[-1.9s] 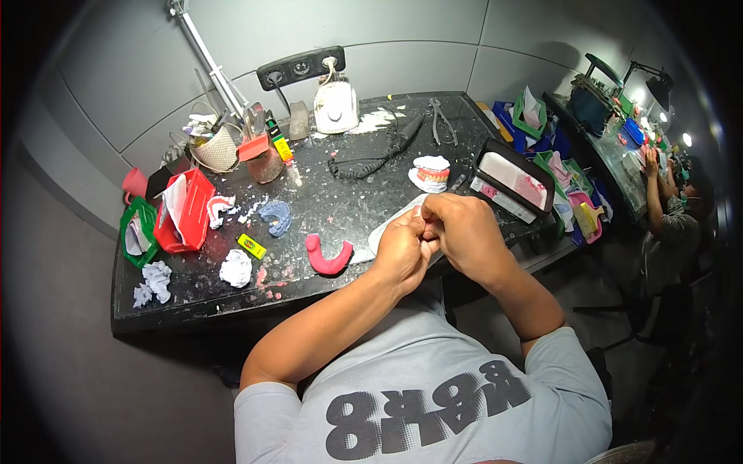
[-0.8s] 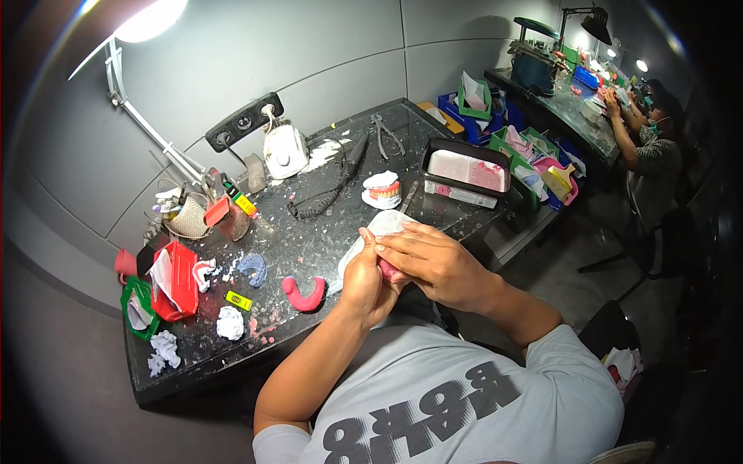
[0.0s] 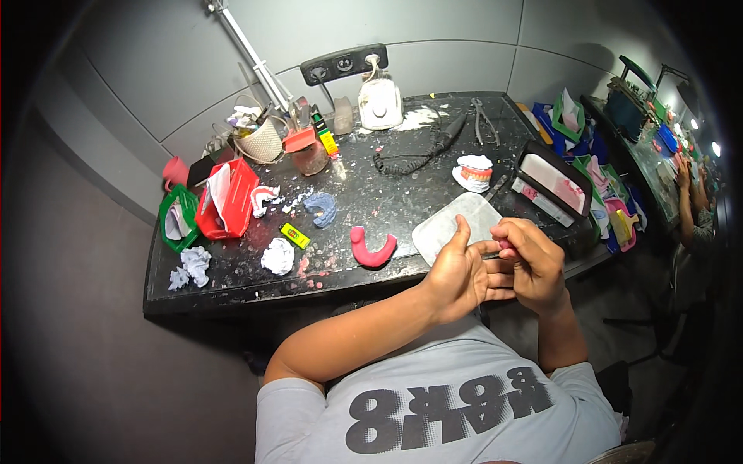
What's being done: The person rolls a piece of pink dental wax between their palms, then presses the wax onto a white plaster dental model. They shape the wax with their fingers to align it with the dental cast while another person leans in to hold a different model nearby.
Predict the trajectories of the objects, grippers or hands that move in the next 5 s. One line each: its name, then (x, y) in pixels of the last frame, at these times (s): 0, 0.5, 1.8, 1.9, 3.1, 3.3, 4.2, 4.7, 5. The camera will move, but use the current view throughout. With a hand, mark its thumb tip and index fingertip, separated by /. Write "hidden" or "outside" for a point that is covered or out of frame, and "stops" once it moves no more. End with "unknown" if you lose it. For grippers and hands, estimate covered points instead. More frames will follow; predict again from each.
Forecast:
lump of pink dental wax: (506, 246) (446, 253) (458, 273) (462, 273) (435, 251) (439, 260) (480, 282) (455, 261) (452, 264)
left hand: (457, 212)/(509, 244) (429, 246)/(458, 262) (410, 242)/(460, 252) (410, 242)/(461, 251) (435, 248)/(458, 259) (434, 250)/(454, 271) (439, 242)/(484, 269) (452, 251)/(476, 251) (448, 255)/(473, 271)
right hand: (512, 248)/(498, 229) (454, 273)/(446, 241) (465, 274)/(453, 248) (470, 276)/(458, 252) (446, 272)/(435, 248) (444, 276)/(438, 256) (467, 282)/(477, 269) (458, 276)/(447, 247) (452, 281)/(442, 256)

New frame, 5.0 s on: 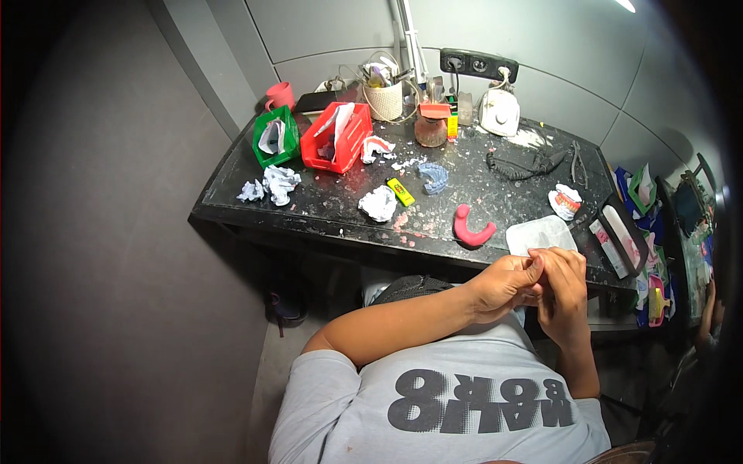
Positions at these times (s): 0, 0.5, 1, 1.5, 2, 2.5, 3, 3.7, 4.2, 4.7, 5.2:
lump of pink dental wax: (537, 266) (534, 267) (535, 272) (537, 277) (538, 298) (539, 296) (539, 289) hidden hidden (526, 273) (534, 284)
left hand: (537, 257)/(548, 280) (534, 254)/(546, 275) (538, 252)/(541, 284) (544, 272)/(522, 284) (545, 293)/(536, 312) (535, 279)/(544, 297) (545, 296)/(547, 306) (533, 261)/(543, 287) (528, 256)/(542, 272) (537, 278)/(542, 292) (533, 284)/(540, 300)
right hand: (534, 281)/(535, 255) (529, 277)/(535, 247) (532, 267)/(537, 244) (528, 272)/(531, 256) (533, 306)/(539, 275) (527, 301)/(541, 275) (537, 292)/(539, 277) (528, 279)/(532, 254) (527, 279)/(528, 246) (535, 297)/(538, 267) (545, 295)/(553, 281)

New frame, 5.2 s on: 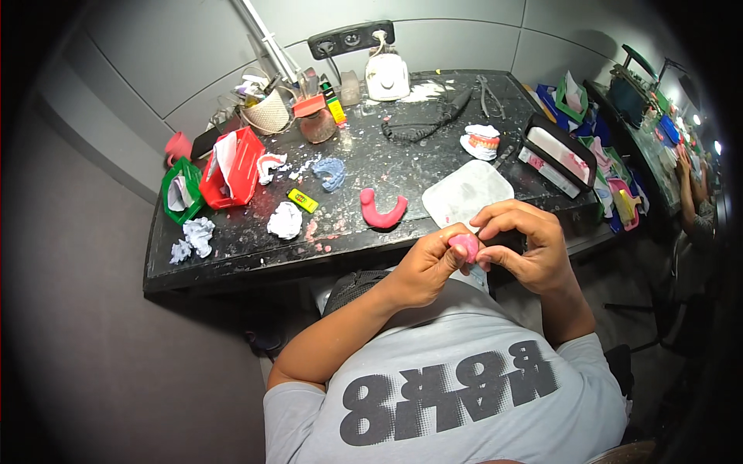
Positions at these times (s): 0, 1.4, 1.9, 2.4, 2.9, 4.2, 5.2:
left hand: (460, 248)/(481, 258) (463, 237)/(472, 246) (455, 233)/(475, 251) (446, 218)/(472, 260) (423, 204)/(481, 227) (380, 249)/(395, 156) (372, 302)/(367, 158)
right hand: (481, 254)/(484, 237) (458, 251)/(450, 225) (456, 270)/(455, 226) (454, 255)/(457, 229) (478, 250)/(477, 238) (434, 298)/(403, 161) (407, 337)/(405, 194)

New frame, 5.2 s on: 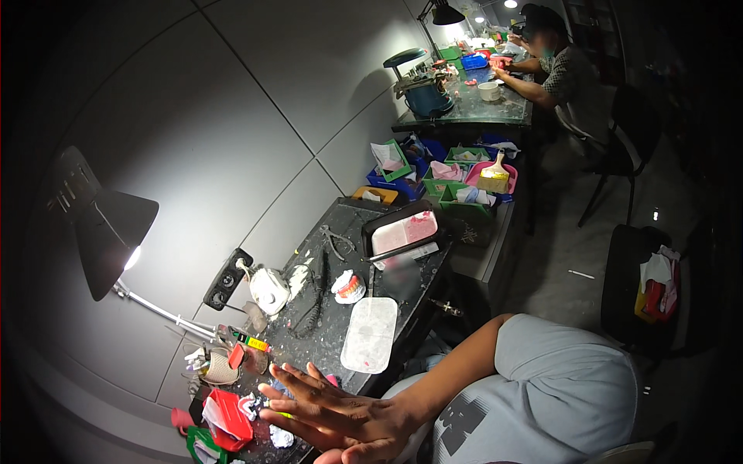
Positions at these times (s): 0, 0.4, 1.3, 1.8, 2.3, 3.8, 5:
right hand: outside/(278, 406) outside/(274, 405) outside/(273, 397) outside/(254, 435) (316, 452)/(259, 392) (308, 396)/(284, 393) (351, 433)/(292, 388)

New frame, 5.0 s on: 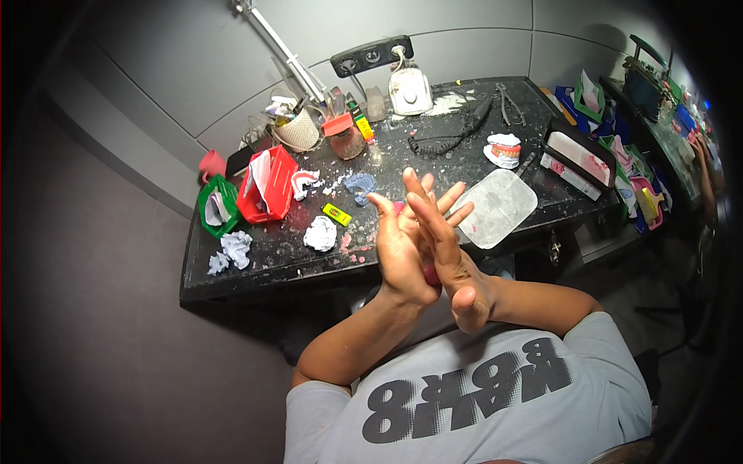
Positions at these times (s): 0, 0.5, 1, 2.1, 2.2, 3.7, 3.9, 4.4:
lump of pink dental wax: (431, 275) (438, 270) (445, 266) (436, 268) (435, 268) hidden hidden (434, 252)
left hand: (367, 193)/(430, 178) (365, 197)/(448, 226) (369, 213)/(409, 160) (336, 231)/(398, 167) (335, 230)/(398, 167) (368, 208)/(415, 157) (373, 229)/(411, 162) (343, 260)/(391, 160)
right hand: (465, 298)/(413, 196) (458, 303)/(408, 207) (485, 199)/(421, 158) (463, 259)/(414, 162) (464, 261)/(413, 163) (495, 212)/(420, 146) (477, 172)/(419, 137) (455, 177)/(421, 134)

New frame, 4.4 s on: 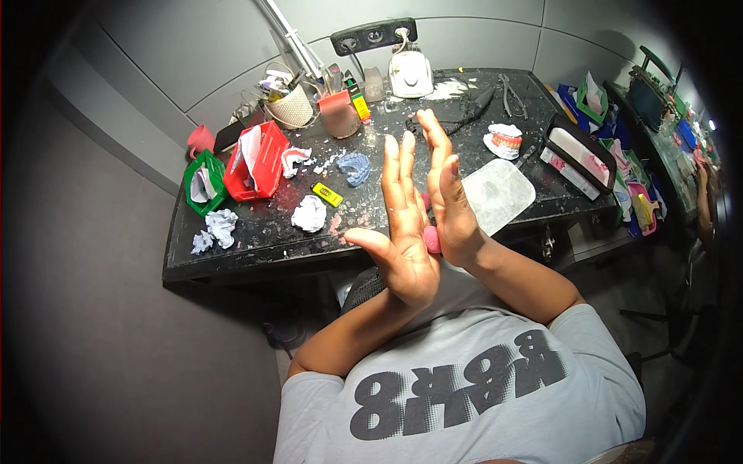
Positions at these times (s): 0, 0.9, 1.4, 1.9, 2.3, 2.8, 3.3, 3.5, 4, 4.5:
lump of pink dental wax: (432, 239) (439, 234) (433, 236) (416, 246) (424, 234) (434, 224) (427, 225) (424, 225) (418, 227) hidden
left hand: (336, 243)/(391, 139) (350, 260)/(407, 146) (335, 238)/(403, 145) (309, 217)/(376, 136) (306, 230)/(383, 133) (327, 245)/(408, 139) (341, 275)/(403, 143) (345, 273)/(393, 144) (321, 231)/(382, 134) (344, 220)/(396, 134)
right hand: (460, 161)/(424, 115) (459, 140)/(440, 101) (456, 152)/(427, 106) (449, 251)/(398, 135) (461, 197)/(410, 109) (471, 144)/(424, 88) (455, 139)/(435, 96) (448, 138)/(431, 98) (426, 177)/(404, 115) (453, 188)/(409, 109)

